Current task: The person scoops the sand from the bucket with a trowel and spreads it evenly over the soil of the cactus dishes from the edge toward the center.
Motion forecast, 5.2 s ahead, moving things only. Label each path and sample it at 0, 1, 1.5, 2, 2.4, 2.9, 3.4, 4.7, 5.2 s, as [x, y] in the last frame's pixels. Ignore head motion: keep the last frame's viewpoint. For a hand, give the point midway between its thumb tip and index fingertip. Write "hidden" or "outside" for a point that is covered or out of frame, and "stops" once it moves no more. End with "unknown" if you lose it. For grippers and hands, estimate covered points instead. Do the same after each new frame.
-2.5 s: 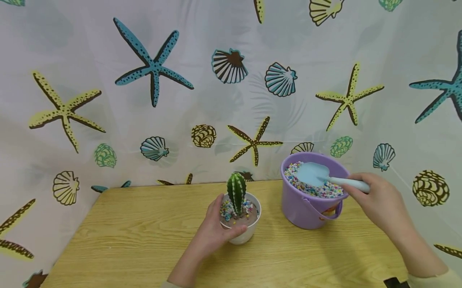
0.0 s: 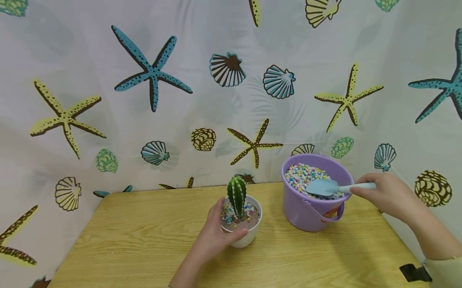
light blue plastic trowel: [336, 189] [323, 187] [318, 185] [315, 183] [316, 183] [315, 182] [315, 182] [317, 178] [319, 177]
right hand: [326, 184] [311, 183] [306, 181] [304, 179] [305, 179] [305, 179] [304, 179] [309, 177] [311, 177]

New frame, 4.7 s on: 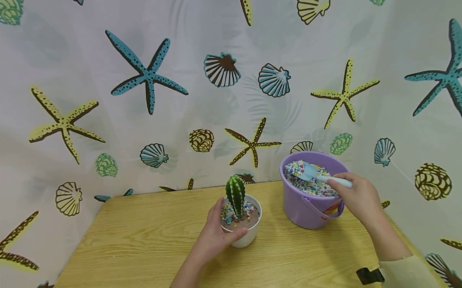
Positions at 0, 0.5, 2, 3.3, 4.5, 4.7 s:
light blue plastic trowel: [316, 175] [317, 174] [322, 177] [309, 183] [287, 197] [285, 199]
right hand: [307, 174] [309, 174] [315, 178] [303, 182] [286, 195] [283, 196]

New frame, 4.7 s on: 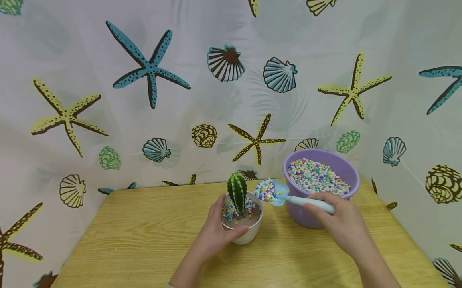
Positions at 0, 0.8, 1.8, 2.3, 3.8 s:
light blue plastic trowel: [288, 198] [281, 205] [277, 209] stops
right hand: [286, 195] [279, 201] [274, 205] stops

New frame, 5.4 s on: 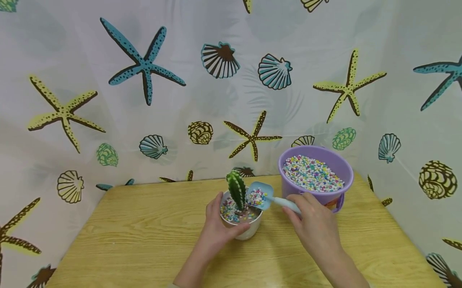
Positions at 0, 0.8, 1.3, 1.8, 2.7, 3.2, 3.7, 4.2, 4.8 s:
light blue plastic trowel: [271, 199] [272, 198] [272, 197] [273, 197] [272, 194] [272, 195] [271, 193] [274, 191] [282, 185]
right hand: [267, 199] [268, 197] [268, 197] [268, 197] [268, 196] [267, 196] [267, 195] [271, 193] [279, 187]

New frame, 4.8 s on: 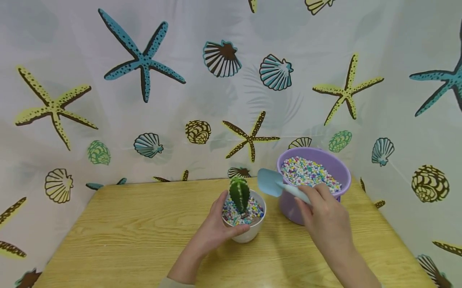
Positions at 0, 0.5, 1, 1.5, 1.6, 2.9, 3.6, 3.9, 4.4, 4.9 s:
light blue plastic trowel: [282, 186] [298, 179] [317, 171] [326, 173] [327, 174] [344, 182] [335, 184] [331, 182] [325, 181] [320, 178]
right hand: [279, 189] [295, 183] [312, 175] [320, 174] [321, 174] [335, 180] [324, 180] [320, 179] [314, 177] [309, 174]

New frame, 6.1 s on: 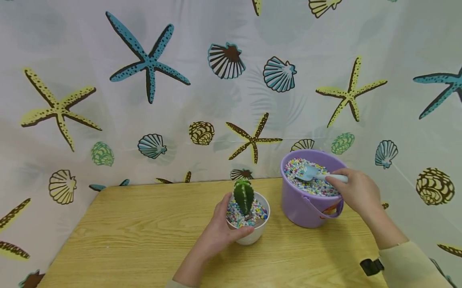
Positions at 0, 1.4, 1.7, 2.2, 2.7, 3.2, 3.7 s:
light blue plastic trowel: [318, 176] [322, 171] [323, 171] [324, 168] [324, 166] [322, 168] [320, 171]
right hand: [306, 172] [313, 171] [315, 170] [316, 171] [316, 169] [316, 171] [315, 174]

